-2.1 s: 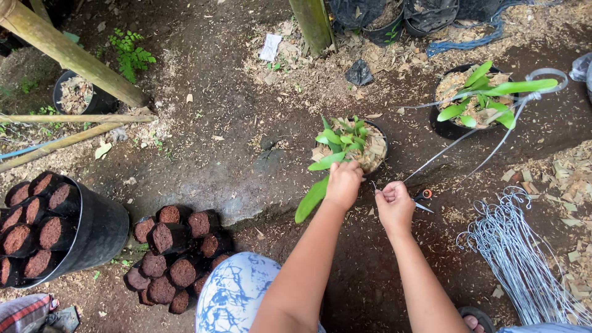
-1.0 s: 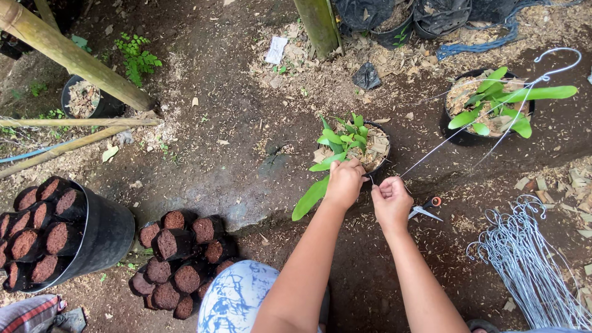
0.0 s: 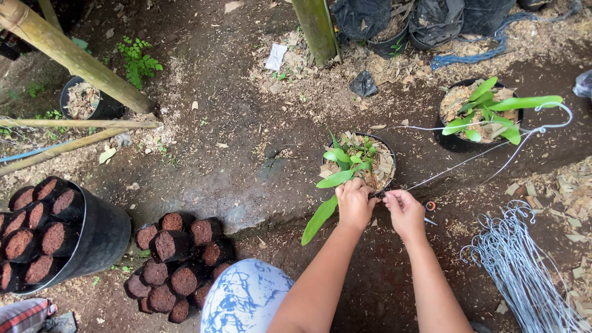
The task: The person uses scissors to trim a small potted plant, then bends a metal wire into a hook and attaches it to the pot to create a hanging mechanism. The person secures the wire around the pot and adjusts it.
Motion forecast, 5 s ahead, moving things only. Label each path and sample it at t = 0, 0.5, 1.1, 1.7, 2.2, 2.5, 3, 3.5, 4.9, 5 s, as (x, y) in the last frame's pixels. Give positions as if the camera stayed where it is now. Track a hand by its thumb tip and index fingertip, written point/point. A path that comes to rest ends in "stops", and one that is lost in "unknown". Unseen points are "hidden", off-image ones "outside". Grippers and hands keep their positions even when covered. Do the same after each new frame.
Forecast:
metal wire hanger with hook: (481, 153) (485, 120) (489, 133) (446, 115) (485, 126) (490, 146) (498, 133) (492, 141) (495, 161) (487, 153)
left hand: (375, 202)/(373, 192) (379, 195)/(376, 191) (380, 195)/(378, 192) (380, 196)/(376, 194) (379, 194)/(378, 192) (379, 193)/(379, 191) (377, 194)/(376, 190) (383, 193)/(374, 189) (331, 155)/(329, 159) (331, 160)/(330, 163)
right hand: (388, 194)/(386, 192) (385, 187)/(381, 183) (383, 193)/(382, 188) (383, 191)/(378, 186) (382, 190)/(384, 187) (388, 197)/(384, 193) (394, 220)/(381, 196) (383, 228)/(382, 202) (419, 233)/(414, 242) (421, 227)/(420, 241)

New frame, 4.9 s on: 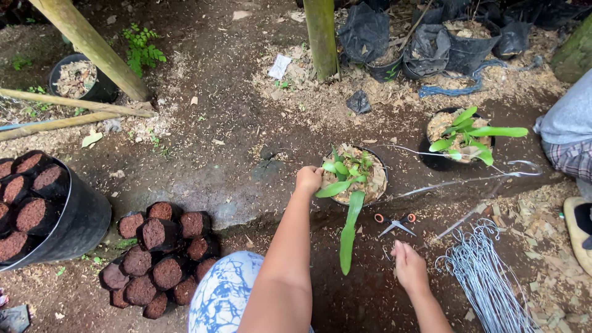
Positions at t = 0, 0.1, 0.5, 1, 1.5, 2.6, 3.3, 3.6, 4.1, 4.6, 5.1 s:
metal wire hanger with hook: (467, 183) (461, 175) (409, 127) (410, 126) (411, 127) (412, 125) (405, 120) (404, 129) (401, 131) (396, 140) (399, 157)
left hand: (324, 164)/(321, 168) (325, 168)/(322, 171) (347, 188)/(350, 189) (339, 202)/(340, 188) (355, 211)/(363, 198) (357, 211)/(375, 196) (321, 191)/(327, 180) (332, 191)/(335, 188) (345, 208)/(353, 201) (349, 206)/(357, 204) (348, 209)/(354, 207)
right hand: (398, 243)/(393, 252) (401, 238)/(398, 251) (375, 232)/(376, 231) (387, 227)/(386, 221) (388, 225)/(387, 220) (387, 223)/(387, 218) (375, 227)/(378, 224) (377, 229)/(382, 229) (374, 221)/(378, 222) (366, 222)/(372, 226) (365, 219)/(370, 223)

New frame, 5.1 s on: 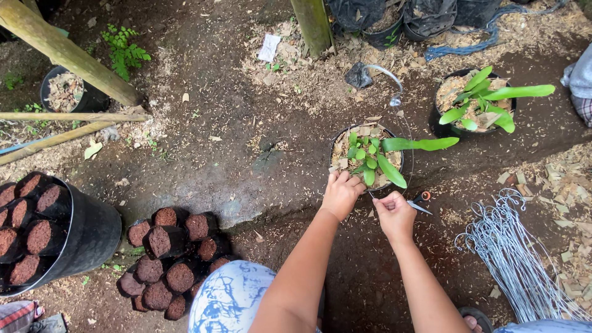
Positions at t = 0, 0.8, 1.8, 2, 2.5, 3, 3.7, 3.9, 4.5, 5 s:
black pot with long-leaved plant: (367, 156) (367, 155) (366, 153) (367, 151) (368, 149) (367, 150) (367, 148) (366, 149) (368, 155) (431, 224)
metal wire hanger with hook: (407, 130) (405, 121) (389, 98) (388, 96) (388, 87) (395, 86) (396, 86) (394, 83) (394, 104) (509, 186)
left hand: (355, 191)/(362, 188) (359, 190)/(362, 188) (371, 190)/(368, 185) (370, 190)/(367, 185) (372, 187)/(370, 182) (370, 187)/(371, 181) (376, 183)/(370, 179) (377, 183)/(371, 180) (379, 191)/(372, 184) (416, 251)/(413, 247)
right hand: (375, 200)/(381, 204) (373, 197)/(378, 202) (375, 186)/(374, 181) (371, 187)/(369, 180) (371, 182)/(374, 177) (371, 199)/(372, 188) (372, 209)/(372, 187) (393, 131)/(404, 113) (409, 60)/(393, 78) (574, 115)/(573, 109)

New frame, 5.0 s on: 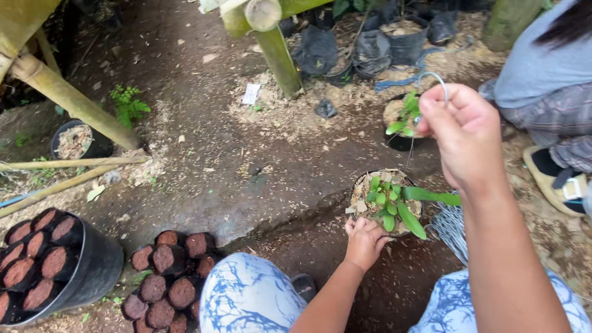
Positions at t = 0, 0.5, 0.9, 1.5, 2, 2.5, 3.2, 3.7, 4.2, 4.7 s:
black pot with long-leaved plant: (385, 203) (433, 224) (492, 235) (528, 263) outside hidden hidden hidden hidden hidden
metal wire hanger with hook: (411, 153) (519, 166) outside outside hidden hidden hidden hidden hidden hidden
left hand: (388, 240)/(384, 236) (434, 266)/(430, 261) (481, 281)/(476, 275) (488, 301)/(488, 292) outside outside unknown
right hand: (430, 104)/(429, 101) (583, 130)/(580, 116) outside outside unknown

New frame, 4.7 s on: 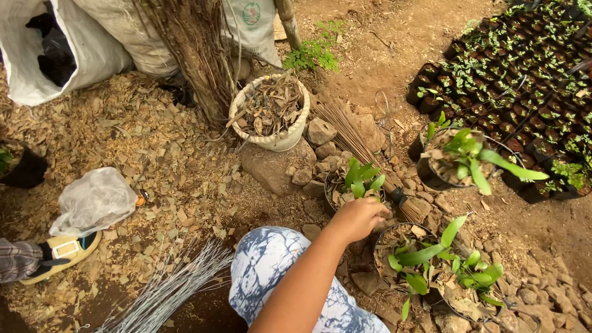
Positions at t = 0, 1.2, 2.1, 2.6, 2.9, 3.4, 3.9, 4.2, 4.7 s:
black pot with long-leaved plant: (453, 159) (426, 162) (426, 162) (426, 162) hidden hidden hidden hidden hidden
metal wire hanger with hook: hidden (499, 128) (472, 142) hidden hidden hidden hidden hidden hidden
left hand: (381, 218)/(387, 211) (375, 216)/(384, 207) (358, 203)/(361, 195) (315, 171)/(308, 169) (166, 253)/(152, 251) outside outside outside outside
right hand: (544, 42)/(535, 41) (496, 114)/(505, 109) (462, 9)/outside (323, 170)/(309, 159) (151, 261)/(138, 248) outside outside outside outside

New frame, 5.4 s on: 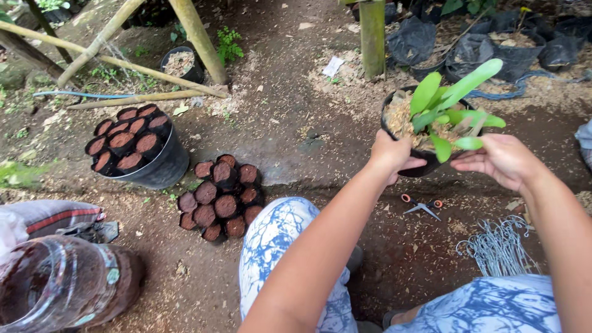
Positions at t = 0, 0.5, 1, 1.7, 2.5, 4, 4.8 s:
black pot with broad-leaved plant: (430, 128) (409, 96) (396, 99) (395, 111) (415, 149) (413, 160) (415, 159)
left hand: (409, 138)/(403, 130) (378, 123)/(369, 109) (372, 122)/(366, 113) (373, 135)/(361, 127) (390, 167)/(385, 155) (388, 169)/(385, 164) (425, 230)/(430, 209)
right hand: (470, 135)/(454, 142) (452, 149)/(445, 142) (429, 166)/(428, 159) (388, 153)/(395, 137) (458, 217)/(471, 227) (411, 159)/(417, 157) (411, 262)/(423, 257)

